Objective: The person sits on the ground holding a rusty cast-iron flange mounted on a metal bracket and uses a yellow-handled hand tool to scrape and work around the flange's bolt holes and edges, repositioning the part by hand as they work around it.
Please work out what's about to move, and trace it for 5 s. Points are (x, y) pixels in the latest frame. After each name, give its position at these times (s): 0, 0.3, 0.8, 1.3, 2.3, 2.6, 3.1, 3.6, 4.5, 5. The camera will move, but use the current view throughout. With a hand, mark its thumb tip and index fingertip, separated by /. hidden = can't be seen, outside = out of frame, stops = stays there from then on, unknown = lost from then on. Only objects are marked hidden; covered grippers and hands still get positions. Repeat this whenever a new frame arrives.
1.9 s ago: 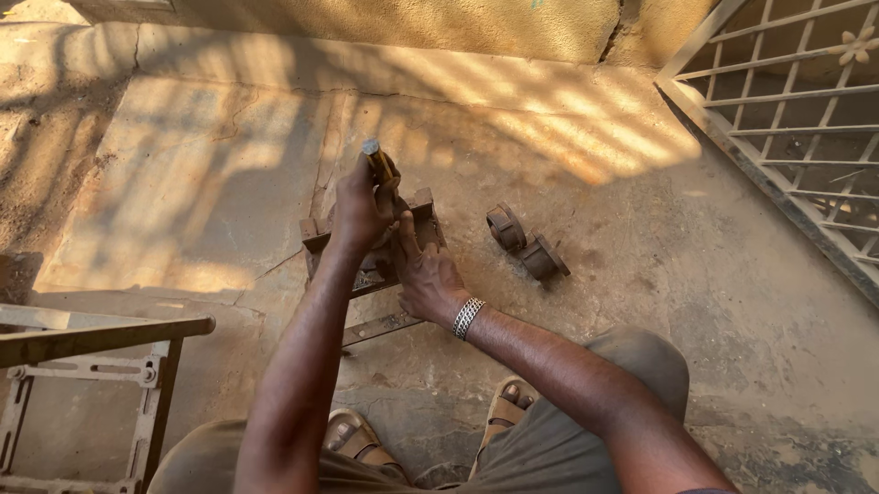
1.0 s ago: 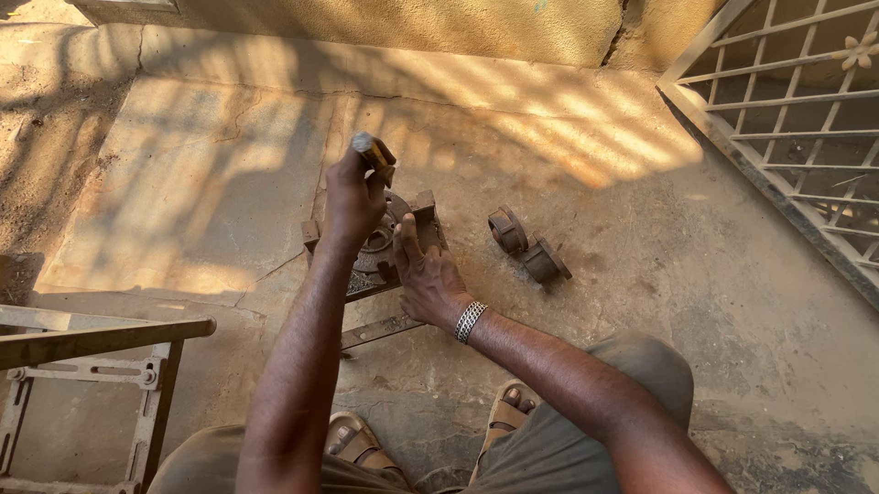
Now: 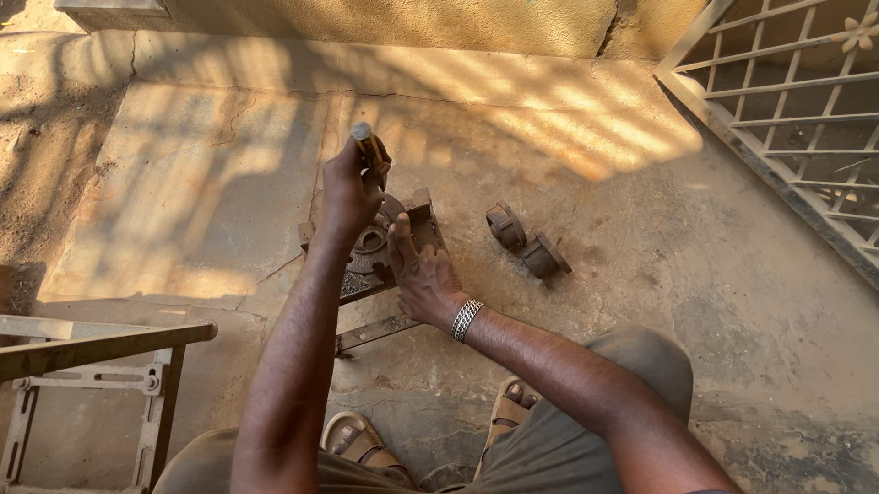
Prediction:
yellow-handled chisel: (372, 154) (365, 152) (355, 162) (354, 176) (367, 162) (368, 157) (370, 157) (367, 158) (372, 176) (374, 168)
left hand: (381, 170)/(380, 153) (378, 164)/(377, 153) (365, 170)/(367, 160) (371, 177)/(358, 168) (379, 170)/(372, 157) (383, 166)/(374, 150) (382, 169)/(377, 159) (379, 170)/(374, 157) (378, 180)/(380, 171) (382, 171)/(379, 155)

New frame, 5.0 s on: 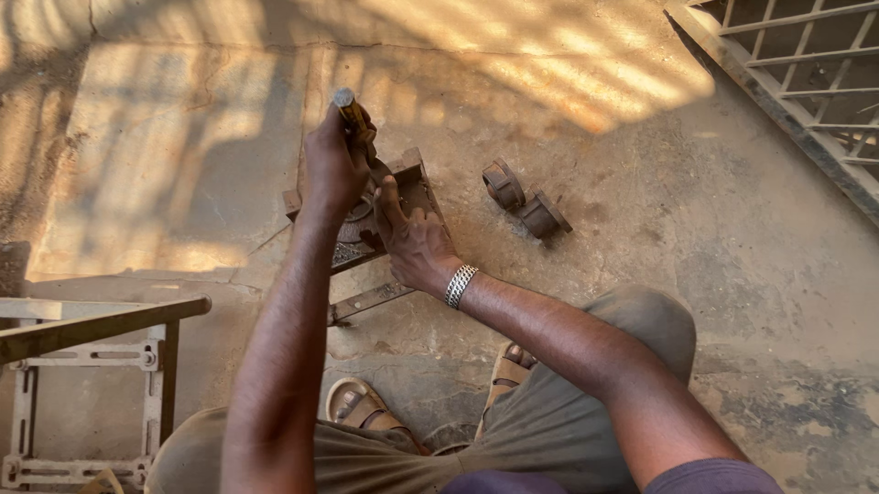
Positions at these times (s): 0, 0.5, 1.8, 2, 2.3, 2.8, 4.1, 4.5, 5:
left hand: (366, 130)/(361, 112) (362, 133)/(359, 112) (370, 139)/(369, 129) (359, 138)/(363, 135) (365, 141)/(362, 134) (374, 132)/(371, 119) (366, 127)/(364, 113) (365, 124)/(362, 113) (356, 134)/(355, 116)

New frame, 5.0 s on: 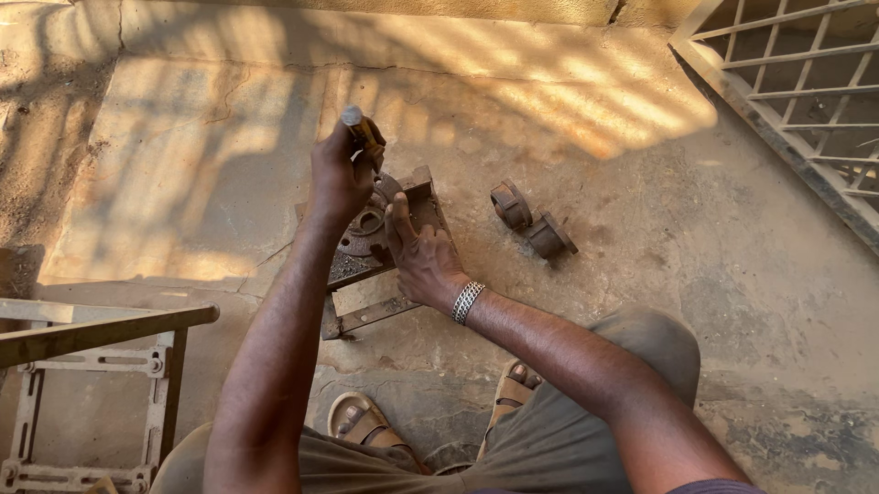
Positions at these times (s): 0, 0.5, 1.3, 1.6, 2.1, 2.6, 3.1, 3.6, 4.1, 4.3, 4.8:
left hand: (374, 152)/(374, 135) (383, 165)/(379, 147) (378, 143)/(385, 132) (377, 140)/(375, 131) (381, 147)/(382, 139) (369, 130)/(369, 112) (377, 146)/(379, 131) (384, 159)/(381, 148) (383, 152)/(379, 143) (380, 156)/(382, 144) (384, 150)/(385, 144)

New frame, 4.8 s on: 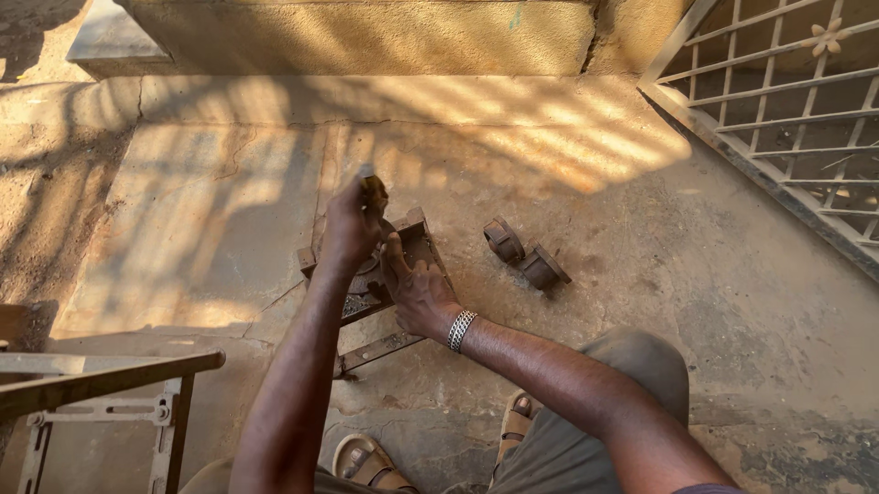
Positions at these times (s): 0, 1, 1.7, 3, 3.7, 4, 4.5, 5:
yellow-handled chisel: (371, 189) (336, 203) (356, 187) (364, 185) (360, 191) (355, 183) (362, 204) (380, 202)
left hand: (379, 194)/(380, 189) (355, 201)/(349, 191) (365, 199)/(369, 193) (368, 199)/(374, 191) (372, 202)/(373, 190) (367, 182)/(366, 181) (371, 211)/(374, 198) (377, 258)/(362, 221)
right hand: (401, 307)/(388, 248) (401, 294)/(386, 244) (402, 294)/(385, 244) (403, 297)/(386, 245) (408, 301)/(385, 248) (402, 293)/(385, 242) (398, 248)/(394, 212) (373, 212)/(376, 199)

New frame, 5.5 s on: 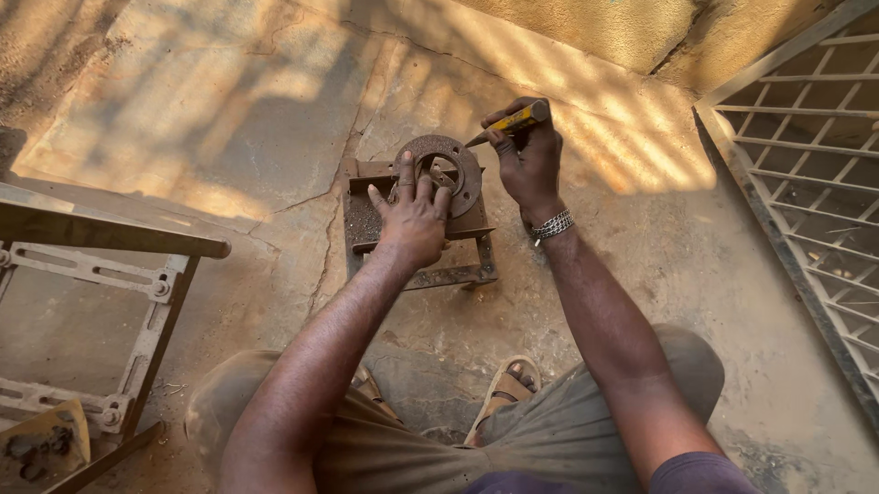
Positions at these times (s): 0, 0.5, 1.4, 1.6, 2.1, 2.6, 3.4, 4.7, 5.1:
yellow-handled chisel: (511, 123) (490, 130) (507, 136) (501, 136) (507, 129) (509, 129) (525, 121) (495, 123) (519, 125)
left hand: (436, 237)/(439, 196) (462, 213)/(438, 192) stops
right hand: (490, 128)/(506, 110) (474, 135)/(487, 120) (481, 136)/(492, 122) (481, 135)/(492, 124) (487, 130)/(497, 117) (489, 128)/(499, 119) (496, 122)/(504, 108) (483, 128)/(492, 113) (491, 127)/(497, 114)

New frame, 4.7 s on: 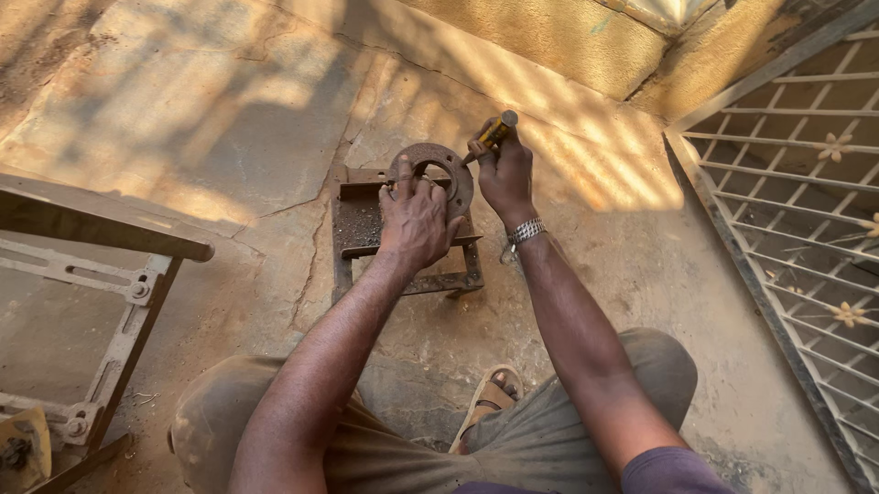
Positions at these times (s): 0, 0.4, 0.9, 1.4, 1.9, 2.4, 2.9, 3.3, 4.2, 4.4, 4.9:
yellow-handled chisel: (492, 134) (514, 137) (503, 152) (494, 150) (496, 149) (494, 147) (492, 147) (519, 148) (496, 145) stops

